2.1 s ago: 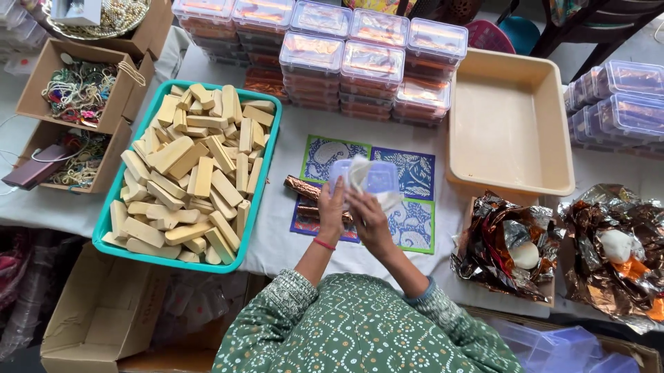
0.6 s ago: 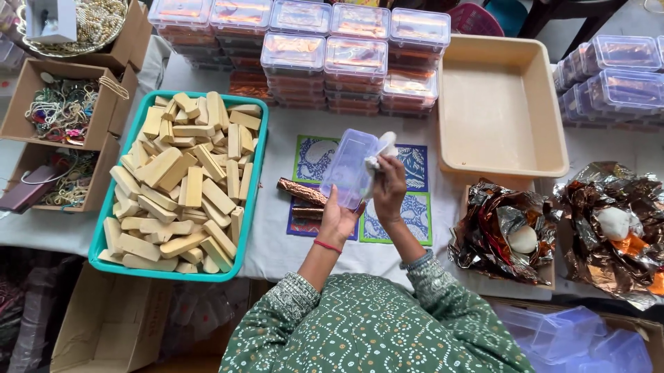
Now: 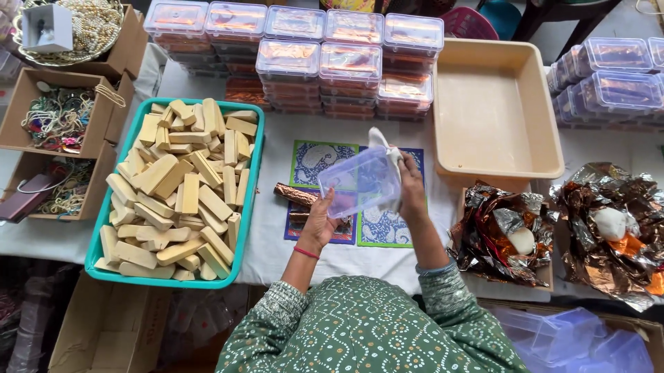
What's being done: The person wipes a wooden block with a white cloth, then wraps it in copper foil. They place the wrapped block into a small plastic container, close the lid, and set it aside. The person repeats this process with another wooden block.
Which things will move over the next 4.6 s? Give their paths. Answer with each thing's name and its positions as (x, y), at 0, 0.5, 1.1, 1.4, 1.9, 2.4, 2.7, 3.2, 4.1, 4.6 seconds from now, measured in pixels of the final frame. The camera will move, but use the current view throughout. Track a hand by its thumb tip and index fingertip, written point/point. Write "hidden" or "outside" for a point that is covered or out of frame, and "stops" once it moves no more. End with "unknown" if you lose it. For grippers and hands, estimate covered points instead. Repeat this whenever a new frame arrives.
clear plastic hinged container: (359, 182) (348, 183) (344, 201) (351, 200) (346, 202) (353, 197) (365, 210) (368, 194) (368, 198) (368, 211)
white cloth: (387, 159) (385, 186) (353, 164) (396, 178) (363, 197) (385, 206) (395, 200) (391, 161) (390, 165) (372, 185)
left hand: (330, 188)/(337, 180) (324, 187)/(325, 177) (353, 211)/(344, 184) (351, 210)/(335, 187) (330, 195)/(347, 179) (296, 194)/(325, 178) (303, 173)/(311, 155) (339, 178)/(351, 179) (342, 188)/(352, 185) (355, 200)/(355, 186)
right hand: (403, 160)/(395, 150) (375, 191)/(374, 180) (359, 193)/(360, 177) (396, 176)/(389, 174) (350, 212)/(358, 185) (399, 191)/(393, 191) (405, 186)/(398, 187) (393, 166)/(393, 158) (387, 168)/(387, 163) (355, 206)/(350, 198)

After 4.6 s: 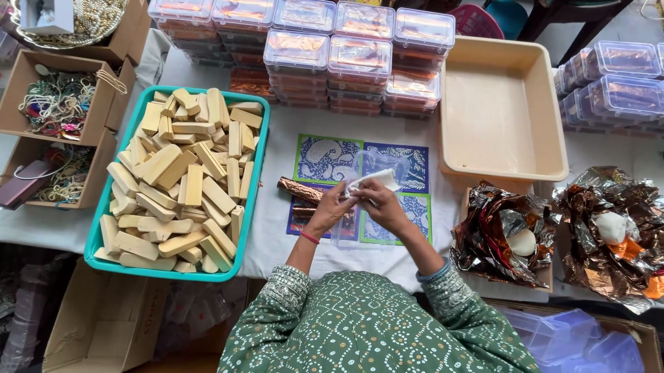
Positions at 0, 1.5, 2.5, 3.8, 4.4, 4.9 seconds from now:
clear plastic hinged container: (371, 207) (349, 173) (349, 174) (351, 170) (365, 172) (352, 168)
white cloth: (376, 181) (372, 170) (381, 176) (347, 208) (360, 204) (383, 199)
left hand: (359, 196)/(358, 181) (329, 176)/(337, 165) (326, 173)/(333, 164) (326, 169)/(334, 166) (342, 172)/(351, 172) (323, 184)/(332, 184)
right hand: (359, 202)/(353, 194) (370, 189)/(366, 181) (366, 197)/(366, 187) (348, 224)/(342, 215) (356, 227)/(349, 221) (370, 221)/(368, 211)

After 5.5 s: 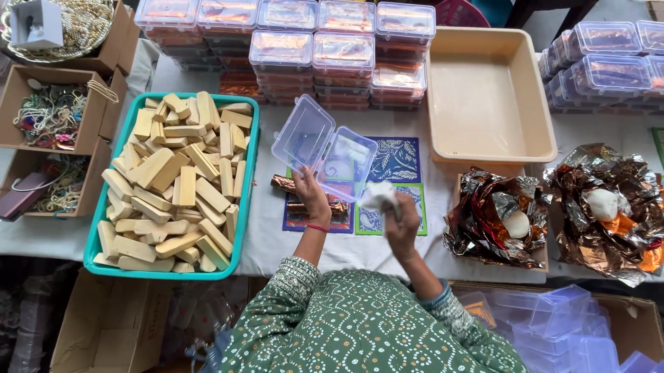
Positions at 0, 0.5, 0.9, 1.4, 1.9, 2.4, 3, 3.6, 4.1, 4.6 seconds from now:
clear plastic hinged container: (327, 151) (360, 167) (346, 175) (354, 173) (348, 167) (345, 165) (363, 174) (377, 173) (344, 168) (346, 164)
white cloth: (379, 197) (377, 198) (380, 177) (383, 193) (348, 218) (405, 190) (391, 181) (360, 211) (375, 192) (396, 209)
left hand: (302, 168)/(305, 165) (332, 169)/(341, 159) (323, 170)/(332, 171) (330, 178)/(341, 175) (313, 171)/(326, 170) (305, 172)/(320, 173) (321, 172)/(335, 177) (335, 168)/(342, 161) (335, 181)/(331, 176) (324, 175)/(322, 165)
right hand: (387, 206)/(386, 200) (344, 202)/(341, 195) (367, 192)/(363, 178) (363, 201)/(370, 197) (349, 215)/(350, 215) (418, 182)/(414, 174) (403, 166)/(386, 160) (353, 203)/(346, 200) (381, 190)/(381, 186) (391, 208)/(392, 199)

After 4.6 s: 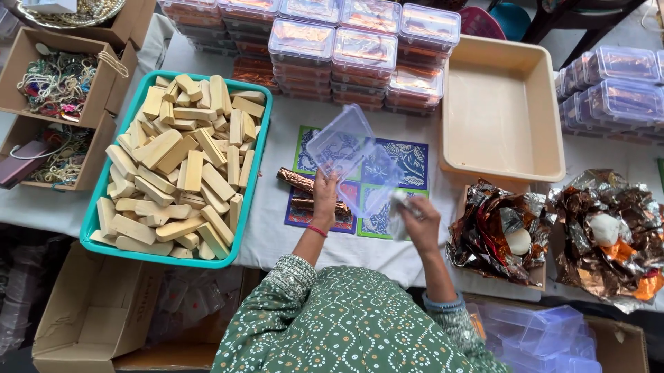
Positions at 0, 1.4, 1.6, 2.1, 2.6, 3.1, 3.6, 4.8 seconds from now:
clear plastic hinged container: (356, 163) (350, 184) (356, 181) (378, 171) (363, 163) (362, 159) (363, 161) (366, 149)
white cloth: (399, 212) (430, 199) (442, 209) stops
left hand: (333, 172)/(332, 161) (319, 172)/(326, 162) (325, 166)/(333, 157) (318, 174)/(309, 160) (292, 196)/(287, 190) (289, 200)/(288, 196) (344, 198)/(343, 185) (354, 207)/(352, 197)
right hand: (398, 211)/(399, 202) (424, 205)/(427, 196) (398, 192)/(398, 191) (402, 181)/(403, 181) (387, 171)/(395, 173) (303, 179)/(305, 175) (369, 190)/(369, 185) (314, 180)/(316, 172)

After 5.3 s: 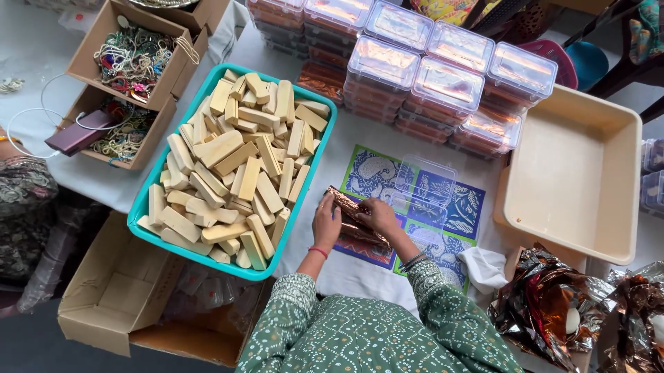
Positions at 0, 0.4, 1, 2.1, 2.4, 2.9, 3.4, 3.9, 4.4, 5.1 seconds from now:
copper foil-wrapped block: (349, 205) (348, 205) (347, 209) (396, 203) (424, 212) stops
left hand: (337, 207)/(332, 194) (338, 203)/(332, 192) (341, 197)/(335, 196) (386, 192)/(385, 187) (412, 200)/(410, 198) (402, 205)/(402, 206) (400, 212)/(397, 200) (399, 213)/(393, 208) (378, 210)/(377, 198) (320, 233)/(318, 223)
right hand: (357, 216)/(359, 205) (355, 217)/(358, 206) (355, 219)/(355, 207) (405, 214)/(405, 199) (435, 220)/(433, 207) (429, 218)/(429, 206) (444, 221)/(446, 213) (441, 216)/(442, 211) (443, 221)/(446, 211) (363, 247)/(362, 229)

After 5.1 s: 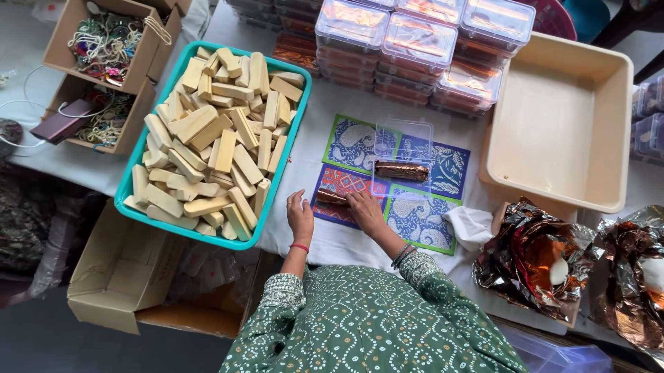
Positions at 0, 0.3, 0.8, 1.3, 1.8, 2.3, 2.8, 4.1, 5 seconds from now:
clear plastic hinged container: (402, 162) (402, 162) (402, 162) (402, 162) (402, 162) (402, 162) (402, 162) (397, 186) (399, 187)
copper foil-wrapped block: (336, 199) (336, 203) (393, 189) (396, 186) (398, 179) (404, 183) (402, 182) (398, 194) (400, 192)
left hand: (305, 200)/(303, 191) (310, 199)/(309, 190) (345, 188)/(344, 176) (377, 198)/(380, 182) (385, 204)/(386, 188) (381, 203)/(384, 189) (377, 206)/(382, 184) (378, 194)/(375, 172) (374, 202)/(375, 184)
right hand: (348, 210)/(346, 194) (349, 212)/(346, 200) (399, 198)/(398, 184) (404, 195)/(399, 181) (401, 188)/(396, 175) (421, 189)/(420, 186) (416, 190)/(413, 177) (418, 200)/(422, 185) (413, 210)/(423, 197)

